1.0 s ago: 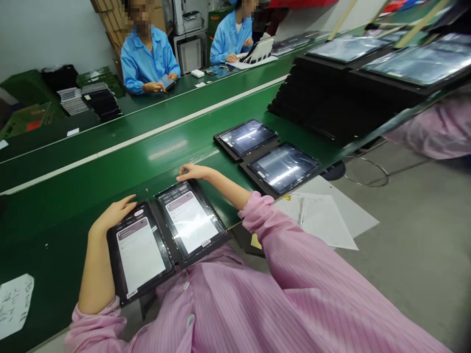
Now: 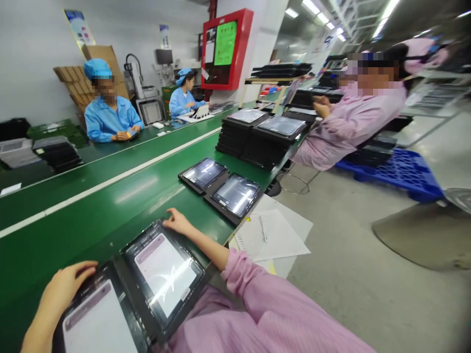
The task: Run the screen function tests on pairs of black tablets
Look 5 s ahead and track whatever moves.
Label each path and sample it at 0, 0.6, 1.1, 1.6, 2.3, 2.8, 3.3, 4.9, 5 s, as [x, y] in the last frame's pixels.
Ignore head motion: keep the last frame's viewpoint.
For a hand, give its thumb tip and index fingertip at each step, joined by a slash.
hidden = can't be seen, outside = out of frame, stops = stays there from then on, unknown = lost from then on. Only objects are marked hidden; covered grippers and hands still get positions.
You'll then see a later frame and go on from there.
right hand: [162, 228]/[164, 212] [179, 254]/[171, 250] [175, 235]/[174, 231] [174, 236]/[173, 230] [178, 232]/[176, 225] [182, 224]/[177, 218] [165, 207]/[162, 206] stops

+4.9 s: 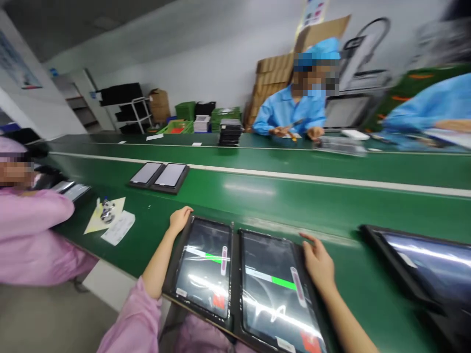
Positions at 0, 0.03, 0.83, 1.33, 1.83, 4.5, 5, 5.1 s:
black tray holding two tablets: [235, 277] [235, 277] [235, 277] [235, 277] [235, 277] hidden outside outside
left hand: [189, 210]/[192, 211] [189, 210]/[192, 211] [188, 211]/[192, 212] [177, 243]/[178, 229] [179, 274]/[172, 242] [204, 208]/[216, 212] [217, 217]/[223, 219] [217, 218]/[223, 220]
right hand: [303, 242]/[299, 235] [303, 242]/[299, 235] [300, 243]/[297, 235] [313, 284]/[303, 271] [250, 339]/[248, 322] unknown

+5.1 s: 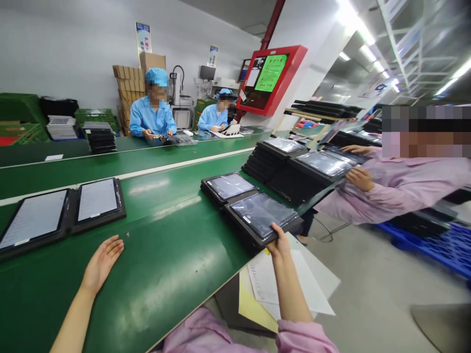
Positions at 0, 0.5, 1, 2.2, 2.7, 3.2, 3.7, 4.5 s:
black tray holding two tablets: [71, 210] [71, 210] [71, 210] [115, 248] [133, 298] stops
left hand: [106, 240]/[116, 236] [109, 242]/[118, 237] [86, 243]/[79, 236] outside/[21, 336] outside/[46, 350] outside/[72, 339] outside outside/[43, 351]
right hand: [269, 220]/[269, 220] [280, 226]/[314, 233] [155, 232]/[155, 217] [182, 260]/[184, 244] [168, 306]/[161, 282] [204, 253]/[194, 235] [185, 291]/[178, 269] [172, 283]/[166, 264]

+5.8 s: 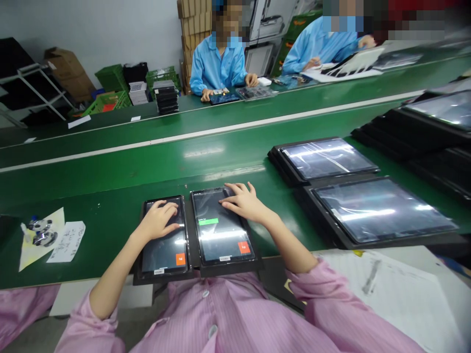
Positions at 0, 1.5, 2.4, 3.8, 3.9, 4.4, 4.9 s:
left hand: [180, 220]/[177, 214] [184, 190]/[182, 197] [180, 188]/[175, 189] [169, 206]/[173, 191] [167, 218]/[174, 190] [174, 207]/[178, 191] [174, 218]/[181, 197]
right hand: [221, 198]/[218, 196] [209, 181]/[220, 187] [214, 194]/[222, 189] [229, 211]/[238, 190] [227, 219]/[235, 190] [237, 206]/[237, 197] [237, 211]/[237, 201]

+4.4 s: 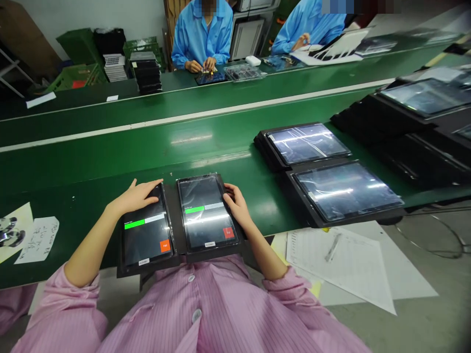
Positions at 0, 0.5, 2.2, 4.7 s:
left hand: [158, 198]/[163, 180] [159, 209]/[166, 186] [156, 207]/[165, 196] [124, 170]/[142, 179]
right hand: [223, 193]/[223, 184] [223, 198]/[223, 188] [223, 196]/[221, 186] [205, 157]/[201, 166]

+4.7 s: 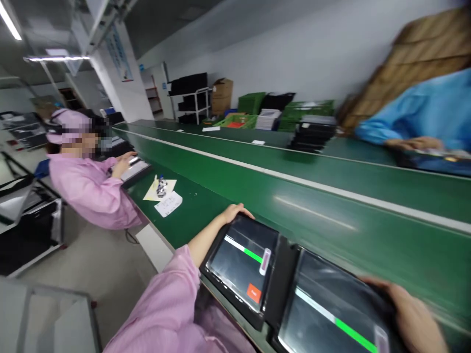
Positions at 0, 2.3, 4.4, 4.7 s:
left hand: [245, 201]/[252, 219] [229, 193]/[235, 197] unknown
right hand: [383, 276]/[355, 276] [405, 339]/[401, 334] unknown

